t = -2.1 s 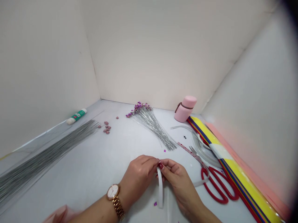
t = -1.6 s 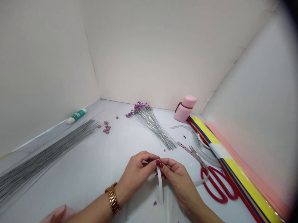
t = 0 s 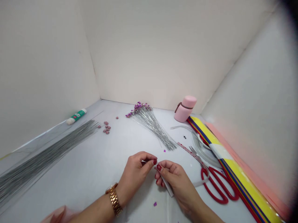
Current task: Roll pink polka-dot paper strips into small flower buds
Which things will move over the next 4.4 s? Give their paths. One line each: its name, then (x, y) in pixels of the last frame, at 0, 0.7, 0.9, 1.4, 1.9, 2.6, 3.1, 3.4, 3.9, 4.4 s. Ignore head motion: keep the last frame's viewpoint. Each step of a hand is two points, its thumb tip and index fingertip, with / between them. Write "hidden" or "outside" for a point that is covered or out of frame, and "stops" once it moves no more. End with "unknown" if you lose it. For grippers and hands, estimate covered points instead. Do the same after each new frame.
pink polka-dot paper strip with white back: (163, 177) (163, 176) (164, 175) (162, 177) (158, 178) (158, 175) (159, 173) (160, 174) (161, 173) (159, 170)
left hand: (153, 161)/(158, 162) (158, 164)/(158, 154) (159, 161)/(160, 162) (155, 162)/(159, 162) (155, 162)/(159, 164) (156, 162)/(159, 163) (156, 160)/(157, 160) (153, 161)/(157, 161) (155, 164)/(162, 164) (158, 160)/(161, 164)
right hand: (157, 164)/(157, 170) (159, 163)/(156, 164) (159, 162)/(156, 164) (160, 163)/(156, 168) (159, 163)/(154, 168) (158, 163)/(155, 167) (157, 164)/(156, 168) (157, 163)/(156, 169) (160, 161)/(157, 164) (159, 162)/(155, 166)

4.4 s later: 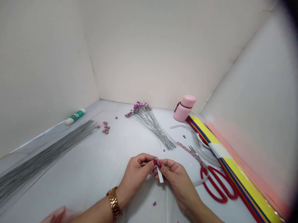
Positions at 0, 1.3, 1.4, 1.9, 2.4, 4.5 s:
pink polka-dot paper strip with white back: (159, 170) (158, 169) (158, 169) (156, 167) (158, 166) (154, 164)
left hand: (158, 160)/(160, 163) (157, 162)/(161, 163) (156, 162)/(161, 165) (152, 161)/(158, 163) (155, 163)/(161, 162) unknown

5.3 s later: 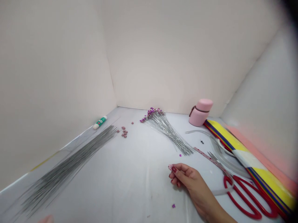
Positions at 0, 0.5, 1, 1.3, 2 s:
right hand: (171, 167)/(170, 170) (172, 165)/(170, 169) (170, 170)/(169, 176) stops

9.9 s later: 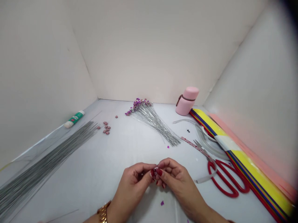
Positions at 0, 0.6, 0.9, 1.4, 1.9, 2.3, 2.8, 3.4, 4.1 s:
left hand: (156, 172)/(160, 170) (154, 174)/(160, 175) (155, 174)/(159, 170) (155, 170)/(156, 167) (155, 171)/(157, 167) (153, 176)/(159, 170) (156, 174)/(158, 174) (153, 173)/(155, 174) (154, 170)/(159, 171)
right hand: (158, 170)/(158, 170) (158, 170)/(159, 171) (157, 173)/(159, 176) (157, 171)/(155, 176) (156, 174)/(154, 180) (156, 174)/(154, 181) (156, 171)/(155, 183) (154, 179)/(155, 188) (156, 175)/(155, 187)

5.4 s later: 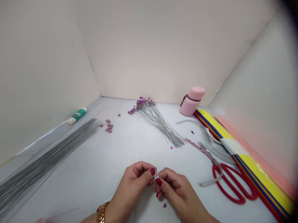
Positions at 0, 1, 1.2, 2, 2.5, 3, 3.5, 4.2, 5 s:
left hand: (156, 169)/(157, 175) (156, 171)/(158, 175) (157, 171)/(158, 176) (156, 173)/(157, 177) (154, 173)/(155, 177) (156, 174)/(157, 178) (157, 172)/(158, 177) (157, 174)/(160, 177) (157, 175)/(162, 178)
right hand: (158, 179)/(157, 188) (162, 178)/(160, 182) (158, 181)/(158, 182) (162, 183)/(158, 180) (164, 184)/(156, 183) (164, 184)/(157, 186) (159, 178)/(161, 181) (160, 177)/(164, 176) (159, 178)/(162, 172)

